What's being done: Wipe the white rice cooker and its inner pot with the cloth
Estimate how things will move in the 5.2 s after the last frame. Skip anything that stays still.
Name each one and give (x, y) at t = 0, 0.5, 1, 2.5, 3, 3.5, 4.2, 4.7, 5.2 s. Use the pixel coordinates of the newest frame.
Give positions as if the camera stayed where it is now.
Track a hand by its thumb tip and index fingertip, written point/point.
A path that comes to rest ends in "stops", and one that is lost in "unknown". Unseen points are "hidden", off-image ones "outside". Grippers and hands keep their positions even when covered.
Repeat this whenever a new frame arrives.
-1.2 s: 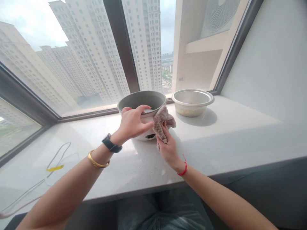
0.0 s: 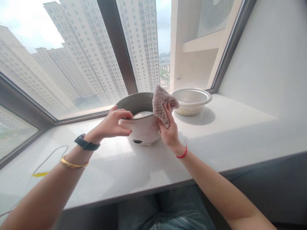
pink patterned cloth: (164, 106) (169, 119) (166, 116) (156, 131) (164, 96) (160, 131) (186, 129) (219, 133) (219, 133)
left hand: (131, 130)/(132, 124) (129, 125)/(113, 102) (129, 123)/(108, 117) (122, 108)/(122, 118) (121, 112)/(121, 117) (129, 113)/(123, 123) (137, 124)/(132, 110) (138, 124)/(132, 118) (127, 127)/(114, 115)
right hand: (159, 119)/(161, 105) (166, 119)/(165, 116) (163, 118)/(163, 110) (150, 146)/(153, 130) (166, 98)/(163, 104) (154, 134)/(162, 121) (194, 120)/(192, 118) (226, 111)/(228, 109) (204, 93)/(208, 91)

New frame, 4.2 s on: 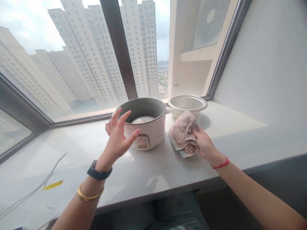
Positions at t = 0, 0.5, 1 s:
pink patterned cloth: (184, 134) (215, 138) (215, 138)
left hand: (137, 128)/(133, 115) (138, 128)/(133, 122) (127, 131)/(115, 119)
right hand: (192, 125)/(189, 123) (221, 117)/(223, 115) (201, 100)/(205, 98)

